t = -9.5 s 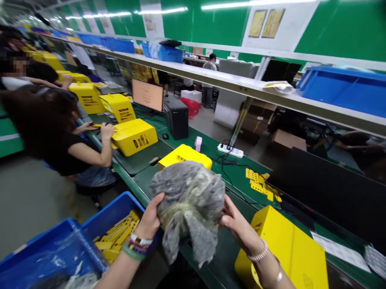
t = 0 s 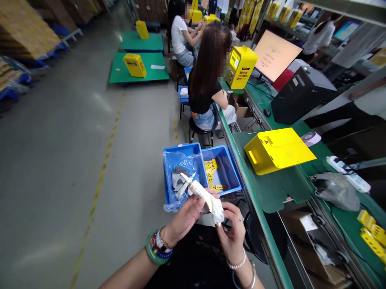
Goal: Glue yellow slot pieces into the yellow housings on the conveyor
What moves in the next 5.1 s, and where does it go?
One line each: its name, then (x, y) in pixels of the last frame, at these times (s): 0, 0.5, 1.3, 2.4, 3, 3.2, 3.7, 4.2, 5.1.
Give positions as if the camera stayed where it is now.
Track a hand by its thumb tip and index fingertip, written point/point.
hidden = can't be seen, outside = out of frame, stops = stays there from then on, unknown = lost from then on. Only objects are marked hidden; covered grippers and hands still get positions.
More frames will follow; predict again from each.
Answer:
white glue tube: (201, 193) (208, 199) (210, 196) (228, 194) (224, 194) (226, 196) (221, 197) (222, 202) (225, 206)
white tissue: (217, 212) (222, 219) (215, 222) (214, 209) (226, 214) (227, 214) (221, 213) (219, 219) (216, 220)
left hand: (203, 199)/(212, 192) (213, 207)/(219, 198) (216, 201)/(220, 192) (227, 224)/(224, 203) (224, 217)/(223, 207) (225, 219)/(224, 208) (218, 217)/(216, 208) (216, 220)/(213, 213) (217, 225)/(217, 220)
right hand: (220, 220)/(218, 216) (230, 221)/(227, 219) (224, 225)/(220, 226) (234, 204)/(230, 204) (233, 221)/(233, 208) (230, 220)/(232, 205) (222, 217)/(221, 210) (216, 223)/(215, 211) (217, 220)/(213, 211)

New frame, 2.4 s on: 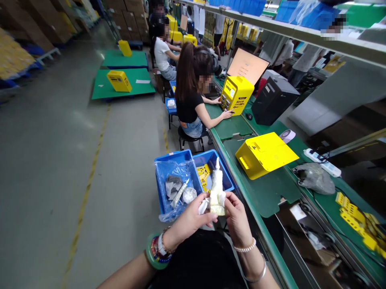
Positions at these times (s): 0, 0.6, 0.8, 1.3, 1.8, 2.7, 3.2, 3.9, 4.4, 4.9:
white glue tube: (217, 189) (213, 189) (215, 191) (211, 193) (212, 197) (216, 202) (214, 199) (216, 200) (217, 200) (220, 204)
white tissue: (206, 206) (217, 207) (218, 208) (213, 208) (211, 213) (209, 217) (211, 212) (213, 214) (214, 215) (214, 218)
left hand: (218, 215)/(216, 199) (215, 208)/(214, 201) (215, 210)/(215, 202) (210, 210)/(208, 204) (208, 213)/(205, 209) (210, 219)/(211, 216) (210, 212)/(210, 212) (211, 215)/(210, 214) (211, 214)/(211, 216) (211, 218)/(210, 217)
right hand: (222, 197)/(220, 198) (222, 210)/(221, 200) (220, 210)/(221, 198) (213, 208)/(212, 204) (208, 214)/(206, 206) (210, 215)/(207, 209) (211, 209)/(206, 206) (212, 211)/(208, 207) (217, 210)/(210, 208) (212, 217)/(209, 216)

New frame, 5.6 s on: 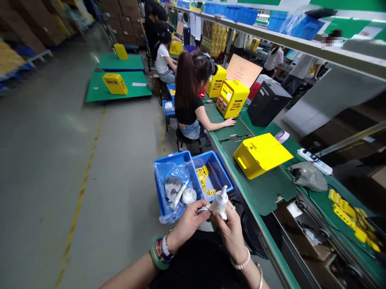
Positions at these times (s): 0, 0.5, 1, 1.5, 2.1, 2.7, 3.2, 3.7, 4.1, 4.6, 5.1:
white glue tube: (220, 202) (211, 197) (210, 207) (219, 193) (221, 196) (213, 205) (214, 209) (201, 199) (206, 198) (203, 197) (189, 203)
white tissue: (217, 213) (216, 213) (218, 213) (220, 204) (223, 209) (212, 225) (209, 240) (204, 223) (214, 216) (217, 212) (215, 215)
left hand: (213, 212)/(213, 211) (211, 212)/(215, 208) (213, 210)/(212, 206) (208, 214)/(219, 210) (213, 220)/(221, 216) (209, 240)/(214, 205) (208, 241)/(217, 216) (200, 197)/(206, 192) (205, 199)/(210, 191) (204, 201)/(204, 190) (189, 213)/(194, 197)
right hand: (214, 211)/(211, 208) (207, 214)/(203, 202) (214, 210)/(210, 201) (219, 197)/(209, 196) (218, 205)/(211, 208) (210, 218)/(204, 226) (209, 225)/(211, 240) (204, 224)/(197, 215) (204, 219)/(207, 213) (213, 209)/(208, 210) (221, 208)/(210, 213)

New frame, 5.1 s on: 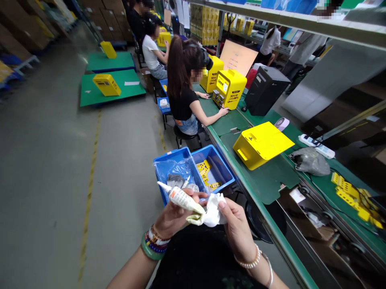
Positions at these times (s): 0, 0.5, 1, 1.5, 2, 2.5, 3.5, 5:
white glue tube: (185, 201) (178, 206) (188, 196) (187, 197) (188, 194) (198, 187) (204, 190) (200, 184)
white tissue: (213, 210) (214, 212) (215, 206) (222, 196) (236, 189) (217, 196) (219, 201) (223, 197)
left hand: (185, 211)/(190, 194) (176, 210)/(181, 199) (185, 200)/(191, 188) (185, 201)/(191, 189) (185, 198)/(192, 186) (197, 193)/(201, 183) (208, 198)/(212, 184) (197, 179)/(200, 180)
right hand: (219, 202)/(208, 207) (218, 207)/(213, 209) (222, 200)/(214, 196) (234, 190)/(228, 184) (252, 180)/(248, 180) (226, 193)/(223, 188) (215, 206)/(214, 193) (222, 207)/(216, 192)

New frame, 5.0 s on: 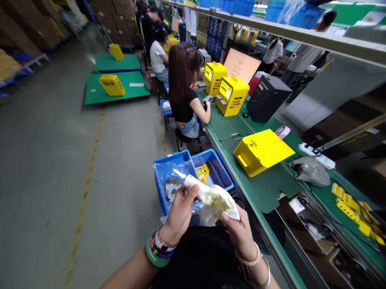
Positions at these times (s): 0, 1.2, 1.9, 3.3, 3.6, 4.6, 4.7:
white glue tube: (200, 190) (202, 199) (201, 196) (209, 197) (209, 201) (223, 198) (221, 197)
white tissue: (223, 205) (220, 208) (226, 212) (221, 207) (221, 208) (212, 208) (210, 207)
left hand: (198, 185)/(200, 186) (202, 190)/(212, 194) (203, 194)/(209, 188) (214, 201)/(215, 195) (214, 205)/(214, 190) (195, 199)/(202, 196) (203, 203)/(207, 197)
right hand: (222, 215)/(216, 199) (229, 202)/(225, 199) (233, 225)/(230, 223) (217, 213)/(222, 195) (218, 217)/(222, 198) (228, 205)/(222, 199) (226, 205)/(220, 198)

